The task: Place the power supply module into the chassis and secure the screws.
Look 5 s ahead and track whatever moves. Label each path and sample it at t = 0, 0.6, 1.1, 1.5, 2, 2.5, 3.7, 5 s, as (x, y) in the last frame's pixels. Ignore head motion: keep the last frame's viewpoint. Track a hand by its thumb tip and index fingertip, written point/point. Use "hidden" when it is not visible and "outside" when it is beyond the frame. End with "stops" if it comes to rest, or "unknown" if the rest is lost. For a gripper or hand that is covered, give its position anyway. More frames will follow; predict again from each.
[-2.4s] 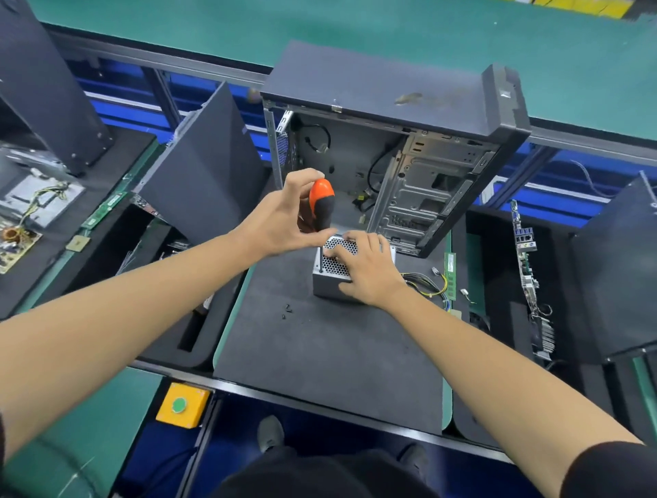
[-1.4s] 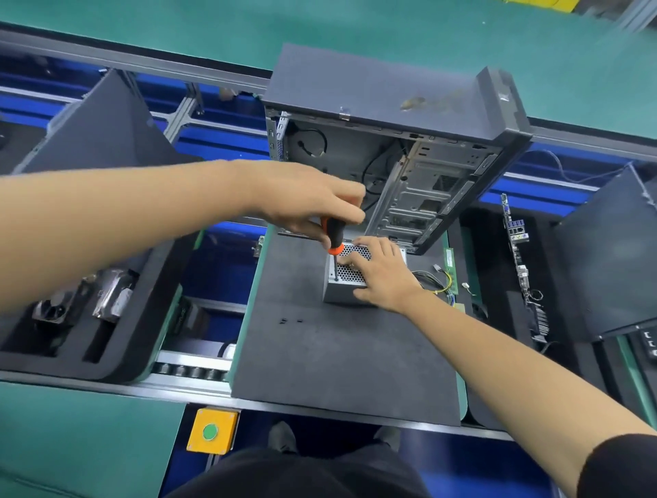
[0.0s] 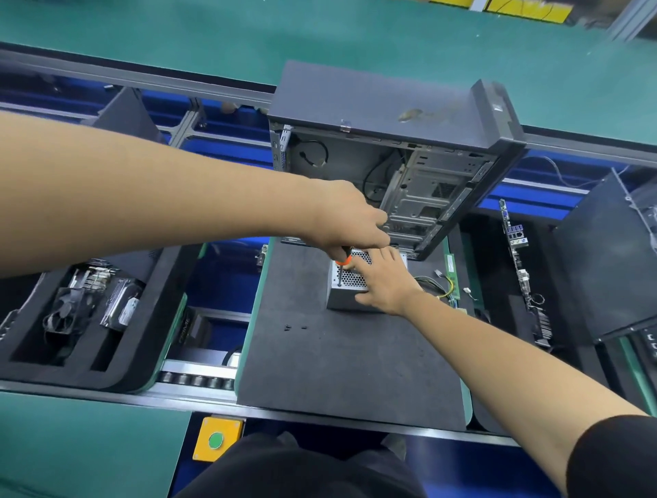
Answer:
left hand: (349, 252)/(370, 236) (343, 240)/(360, 237) (352, 250)/(365, 244) (367, 244)/(366, 226) (353, 251)/(379, 245) (334, 250)/(375, 232) (377, 238)/(368, 218) (377, 246)/(369, 227)

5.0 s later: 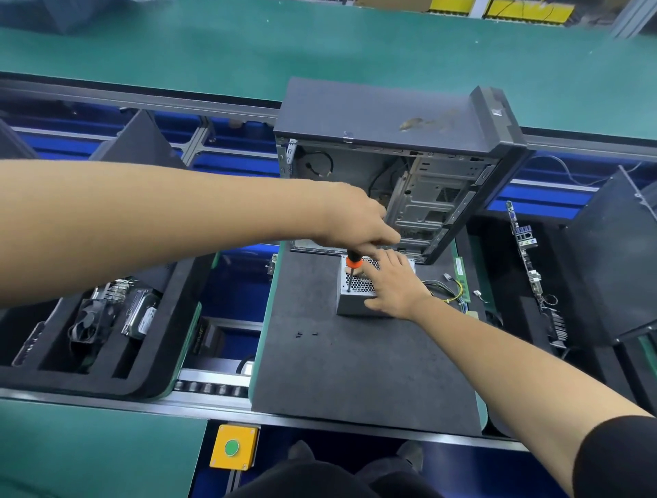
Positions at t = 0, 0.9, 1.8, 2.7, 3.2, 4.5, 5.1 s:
orange and black screwdriver: (354, 259) (358, 261) (353, 237) (362, 257) (363, 254) (365, 256) (362, 251)
left hand: (383, 252)/(374, 233) (394, 241)/(377, 222) (381, 240)/(341, 225) (351, 300)/(347, 291) (351, 292)/(347, 289) stops
right hand: (369, 304)/(359, 272) (371, 304)/(361, 272) (374, 242)/(377, 211) (366, 253)/(355, 247) (363, 249)/(350, 233) (353, 225)/(362, 221) (369, 240)/(361, 234)

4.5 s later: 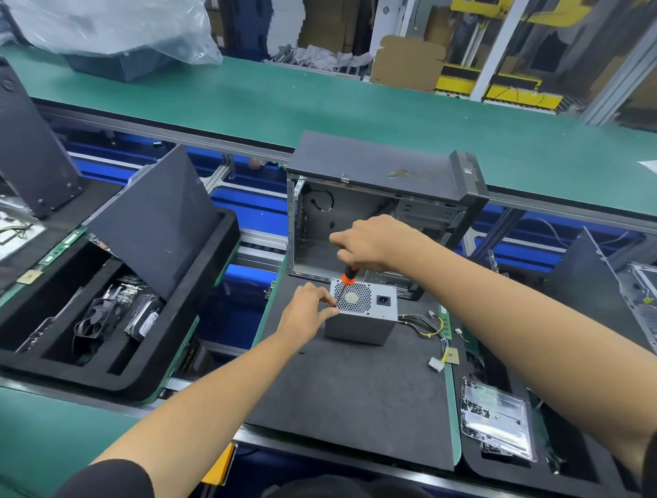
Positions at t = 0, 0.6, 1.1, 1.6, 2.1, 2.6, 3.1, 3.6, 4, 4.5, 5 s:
orange and black screwdriver: (350, 274) (348, 269) (360, 255) (364, 277) (363, 279) (364, 278) (363, 276) (363, 273) (364, 273) (365, 274) (400, 274)
small black screws: (294, 348) (294, 348) (294, 348) (294, 348) (294, 348) (294, 348) (294, 348) (294, 348) (304, 351) (304, 355) (305, 359)
left hand: (339, 310)/(334, 307) (339, 308)/(333, 307) (333, 305)/(327, 308) (330, 296)/(326, 302) (302, 346)/(299, 346) (299, 362)/(301, 361) (310, 363)/(313, 360) (298, 371)/(296, 346) (298, 362)/(305, 349) (311, 361)/(313, 359) (308, 302)/(314, 315)
right hand: (342, 247)/(350, 245) (354, 261)/(348, 255) (368, 253)/(367, 241) (376, 282)/(382, 282) (377, 282)/(376, 287) (377, 285)/(379, 287) (376, 285)/(377, 284) (373, 283)/(375, 282) (375, 283)/(377, 283) (377, 285)/(376, 282) (405, 294)/(404, 291)

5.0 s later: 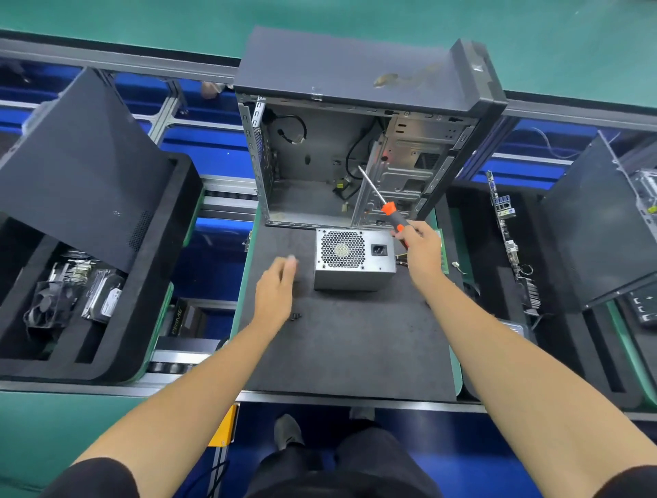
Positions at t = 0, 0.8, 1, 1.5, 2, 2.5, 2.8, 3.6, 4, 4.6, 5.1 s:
orange and black screwdriver: (392, 214) (431, 223) (432, 235) (399, 220) (393, 198) (382, 192) (377, 199) (379, 202) (379, 207) stops
gray metal power supply: (354, 259) (384, 261) (382, 275) (382, 281) stops
left hand: (289, 259)/(299, 270) (359, 254)/(350, 232) (362, 274)/(353, 247) (371, 248)/(348, 235) (369, 246)/(365, 245) (367, 245)/(363, 247) stops
right hand: (399, 236)/(398, 232) (440, 240)/(436, 241) (441, 252)/(441, 257) (416, 224)/(421, 220) (391, 184)/(402, 183) (377, 184)/(387, 180) (369, 190)/(377, 181) (387, 196)/(370, 199) (372, 193)/(374, 189) (369, 179)/(374, 177) (367, 181)/(375, 176)

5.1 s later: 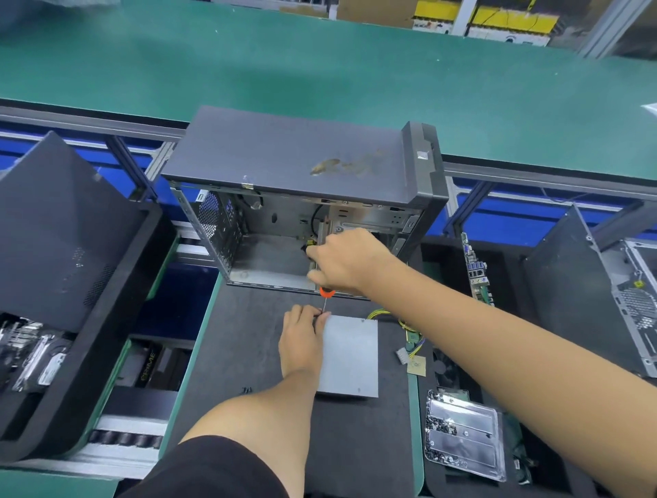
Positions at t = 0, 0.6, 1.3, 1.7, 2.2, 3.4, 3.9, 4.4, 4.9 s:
right hand: (311, 263)/(325, 254) (314, 261)/(323, 256) (320, 274)/(324, 270) (307, 267)/(321, 257) (307, 268)/(318, 255) (313, 268)/(325, 256) (332, 278)/(322, 282) (325, 274)/(318, 276) (308, 266)/(313, 261)

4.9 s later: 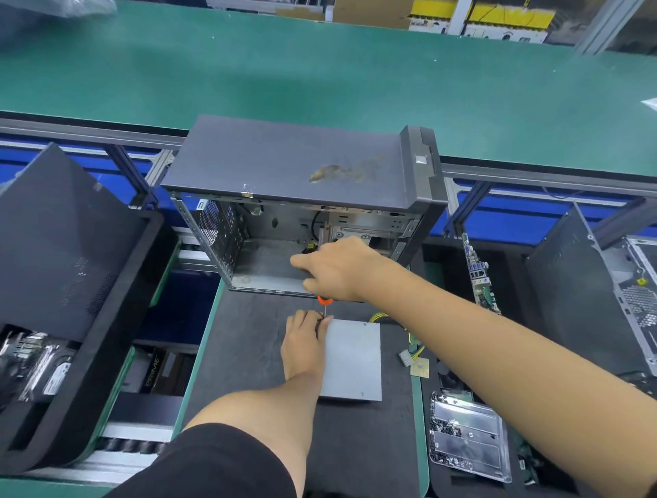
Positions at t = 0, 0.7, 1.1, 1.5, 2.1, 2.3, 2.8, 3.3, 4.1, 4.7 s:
right hand: (309, 272)/(314, 266) (323, 281)/(320, 278) (320, 281)/(319, 265) (334, 286)/(319, 289) (326, 288)/(314, 278) (314, 269)/(325, 264) (315, 264)/(326, 256) (313, 268)/(323, 258) (336, 289)/(324, 296) (318, 295)/(317, 283)

